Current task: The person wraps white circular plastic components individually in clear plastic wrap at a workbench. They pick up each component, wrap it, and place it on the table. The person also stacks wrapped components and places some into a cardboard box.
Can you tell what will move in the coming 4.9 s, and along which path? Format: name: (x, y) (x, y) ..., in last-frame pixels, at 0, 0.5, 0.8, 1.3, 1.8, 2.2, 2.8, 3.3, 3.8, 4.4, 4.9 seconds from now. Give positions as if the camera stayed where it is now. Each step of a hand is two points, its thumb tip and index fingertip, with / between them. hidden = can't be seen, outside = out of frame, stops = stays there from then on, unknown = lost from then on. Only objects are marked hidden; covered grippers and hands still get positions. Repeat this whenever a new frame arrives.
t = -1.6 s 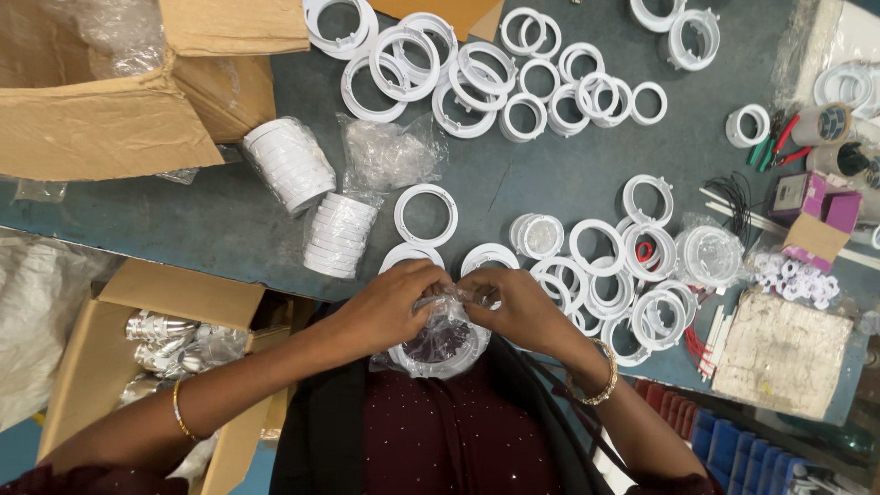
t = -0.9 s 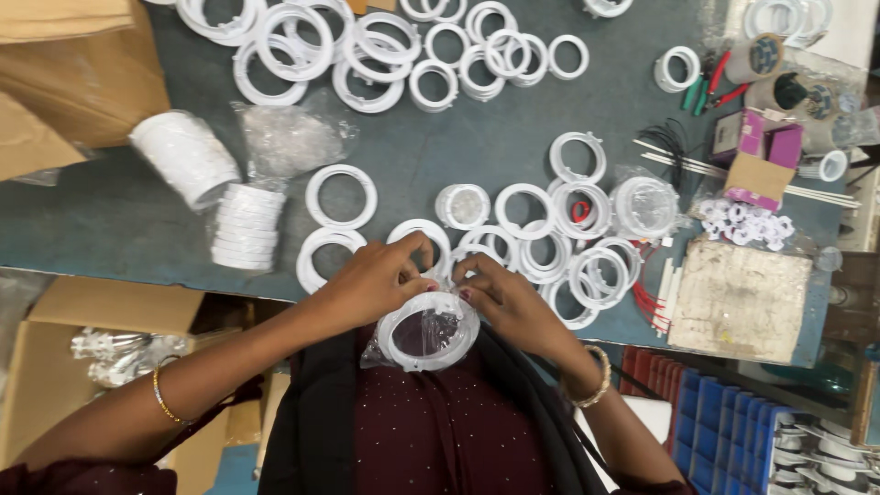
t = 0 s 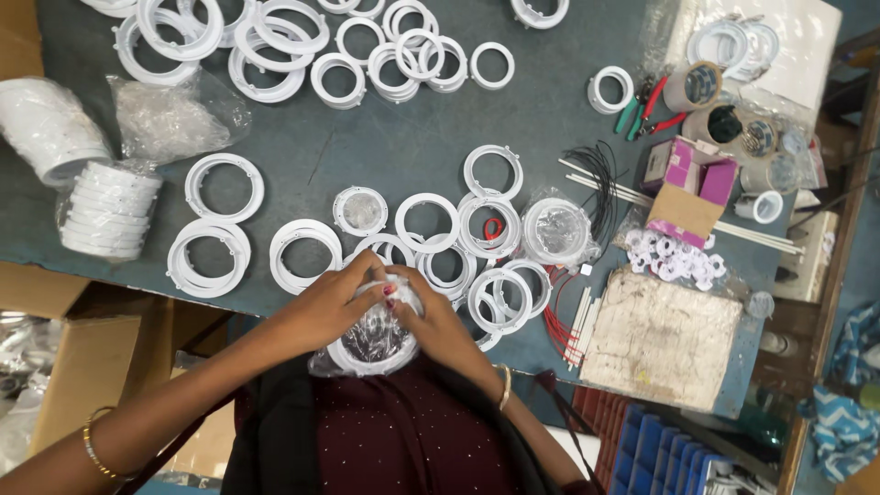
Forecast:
white ring in clear plastic bag: (371, 330) (601, 160) (578, 181) (543, 178) stops
clear plastic bag: hidden hidden hidden hidden (257, 155) (268, 173) (216, 187) (258, 186) (263, 194) (265, 183) (275, 182)
bundle of clear plastic bags: (172, 120) (172, 120) (198, 123) (196, 138) (136, 131) (156, 122) stops
left hand: (386, 289)/(379, 279) (238, 133)/(158, 103) (236, 154)/(186, 103) (221, 155)/(204, 120) (200, 149)/(186, 120) (109, 146)/(124, 169) (159, 160)/(178, 180) (192, 190)/(232, 186) (197, 201)/(255, 210) (197, 162)/(241, 194) (219, 201)/(255, 197)
right hand: (390, 308)/(388, 272) (619, 149)/(618, 140) (605, 162)/(619, 155) (217, 154)/(219, 129) (264, 161)/(260, 157) (268, 179)/(275, 179) (268, 224)/(279, 224) (298, 218)/(310, 220) (341, 224)/(347, 221) (334, 225)/(341, 229) (338, 224)/(343, 231)

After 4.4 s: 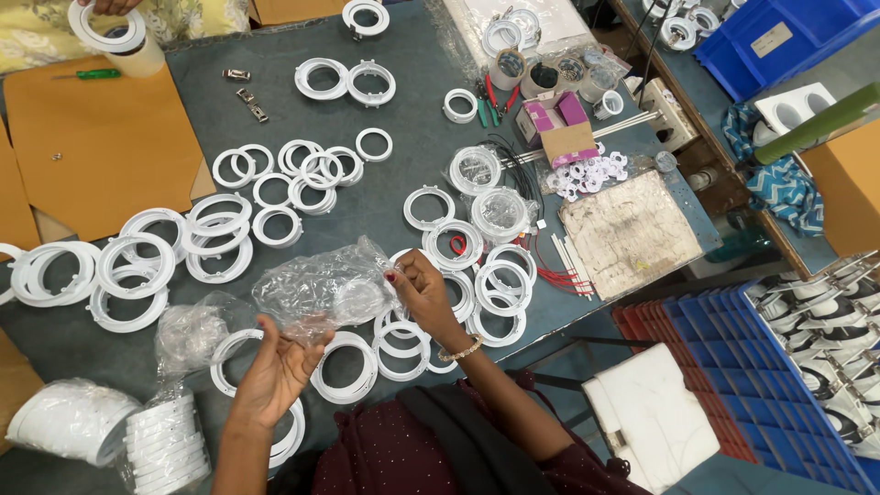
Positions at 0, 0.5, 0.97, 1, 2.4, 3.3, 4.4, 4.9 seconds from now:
large white plastic ring: (344, 367) (344, 367) (344, 367) (344, 367) (361, 367) (379, 345) (382, 334) (383, 321)
clear plastic bag: (325, 290) (327, 289) (302, 281) (296, 286) (237, 311) (339, 316) (318, 328) (337, 311)
left hand: (266, 318)/(308, 320) (296, 338)/(313, 323) (296, 324)/(296, 322) (299, 324)/(296, 322) (242, 350)/(222, 313) (334, 336)/(329, 327) (367, 357)/(350, 324) (361, 355)/(343, 323)
right hand: (392, 274)/(396, 276) (392, 274)/(397, 279) (373, 288)/(383, 256) (370, 292)/(379, 253) (379, 408)/(360, 389) (392, 316)/(394, 325) (385, 325)/(384, 339) (401, 309)/(383, 302)

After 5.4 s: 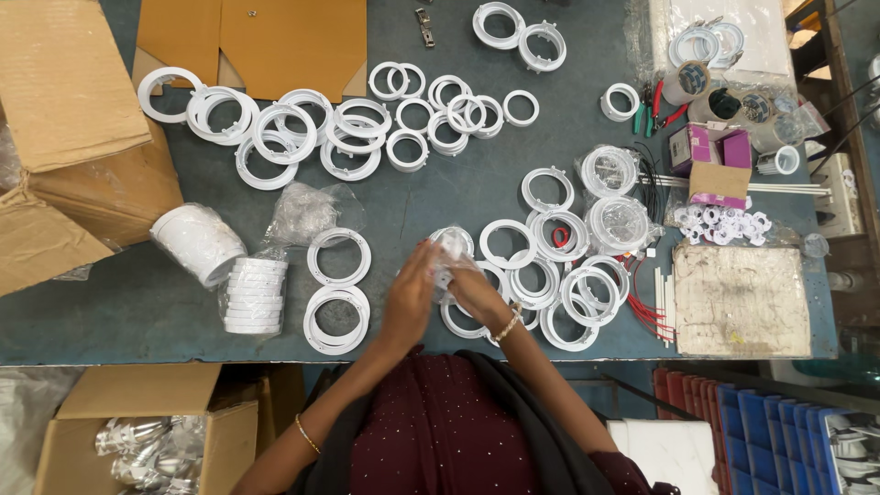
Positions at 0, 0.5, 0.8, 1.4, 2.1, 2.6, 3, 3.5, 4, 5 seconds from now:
large white plastic ring: (448, 272) (423, 277) (417, 274) (413, 282) (422, 331) (455, 342) (480, 342) (540, 377) (696, 432) (635, 360)
clear plastic bag: (448, 264) (424, 277) (417, 259) (412, 273) (421, 321) (453, 329) (479, 329) (542, 365) (696, 423) (632, 355)
left hand: (431, 267)/(437, 241) (409, 239)/(419, 254) (389, 249)/(403, 234) (401, 267)/(403, 262) (431, 306)/(413, 280) (455, 321)/(436, 282) (470, 323)/(461, 288) (535, 360)/(531, 330) (694, 409)/(681, 376) (562, 315)/(562, 303)
right hand: (440, 260)/(430, 255) (440, 299)/(438, 243) (433, 268)/(425, 245) (418, 261)/(418, 261) (443, 280)/(446, 280) (489, 299)/(485, 286) (533, 313)/(533, 292) (619, 358)/(620, 335) (806, 433)/(799, 408) (819, 371)/(793, 356)

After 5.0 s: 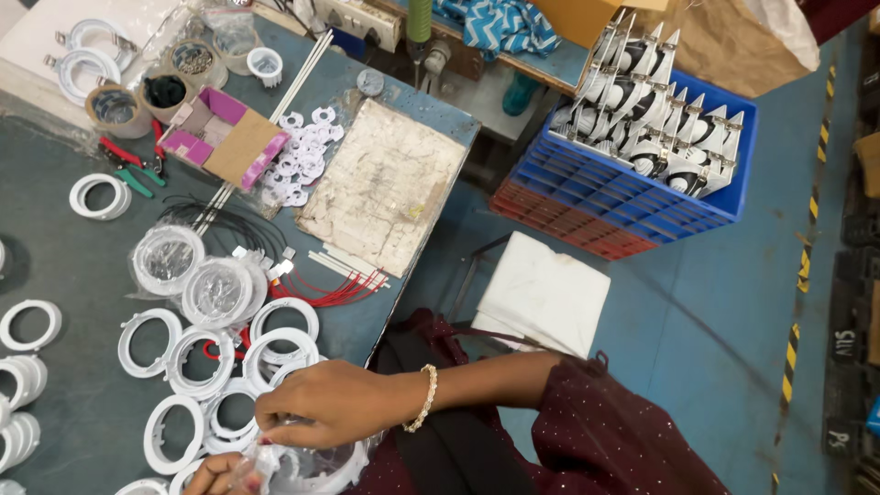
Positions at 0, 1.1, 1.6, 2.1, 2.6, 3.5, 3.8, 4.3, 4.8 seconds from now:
large white plastic ring: (314, 451) outside outside (182, 262) (199, 282) stops
clear plastic bag: (305, 454) outside outside (182, 262) (199, 282) stops
clear plastic bag: hidden hidden hidden hidden hidden outside outside outside (211, 484)
left hand: (258, 465)/(247, 460) outside outside outside outside outside outside outside outside
right hand: (271, 455)/(275, 433) outside/(229, 494) outside (173, 245)/(172, 247) (201, 265)/(194, 244) (232, 391)/(225, 385) outside (170, 473)/(160, 460) (206, 433)/(199, 425)

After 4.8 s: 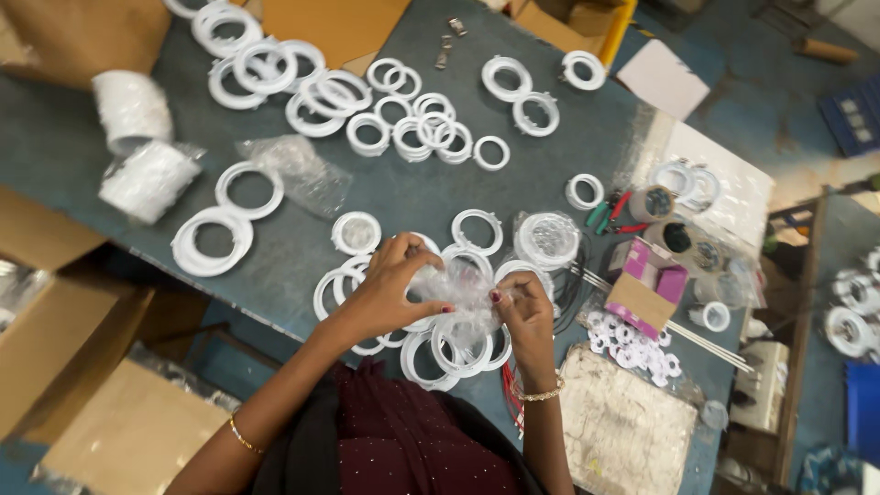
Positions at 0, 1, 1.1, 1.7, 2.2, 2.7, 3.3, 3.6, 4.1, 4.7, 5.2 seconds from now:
large white plastic ring: (212, 241) (212, 241) (212, 241) (233, 219) (244, 204) (249, 180) (236, 155) (262, 157) (249, 162) (269, 166) (242, 139)
clear plastic bag: (462, 302) (257, 220) (190, 135) (124, 117) (240, 130) (213, 108) (195, 90) (220, 100) (211, 103) (231, 114) (224, 122)
left hand: (449, 307)/(439, 266) (208, 167)/(219, 158) (123, 130)/(131, 107) (93, 103)/(102, 79) (230, 141)/(241, 131) (194, 165)/(219, 149) (197, 145)/(198, 104) (200, 152)/(202, 139) (184, 153)/(189, 144) (184, 150)/(187, 141) (210, 133)/(218, 134)
right hand: (499, 293)/(504, 287) (333, 203)/(324, 201) (254, 193)/(252, 192) (218, 234)/(230, 215) (274, 192)/(261, 194) (274, 175)/(263, 180) (246, 154)/(244, 151) (261, 153)/(263, 151) (262, 158)/(261, 154) (275, 168)/(285, 153) (217, 152)/(240, 132)

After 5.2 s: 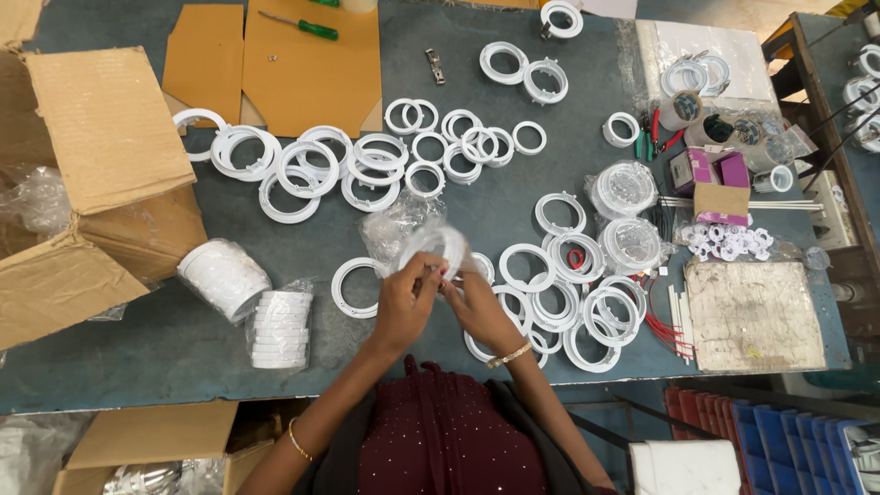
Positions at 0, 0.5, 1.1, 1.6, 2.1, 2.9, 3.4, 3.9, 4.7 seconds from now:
large white plastic ring: (435, 258) (442, 293) (430, 326) (427, 344) (419, 360) (417, 358) (420, 366) (426, 365) (478, 291)
clear plastic bag: (432, 253) (442, 293) (430, 317) (426, 335) (417, 355) (415, 352) (419, 361) (426, 365) (478, 291)
left hand: (439, 270)/(441, 267) (447, 269)/(449, 273) (423, 309)/(425, 283) (417, 300)/(416, 301) (430, 340)/(412, 312) (420, 336)/(405, 312) (415, 348)/(402, 333) (411, 329)/(410, 325) (396, 296)/(397, 282)
right hand: (437, 283)/(436, 253) (450, 325)/(455, 257) (448, 278)/(434, 278) (438, 298)/(431, 296) (434, 307)/(429, 318) (433, 312)/(423, 307) (422, 320)/(416, 298) (439, 329)/(433, 319) (505, 271)/(497, 258)

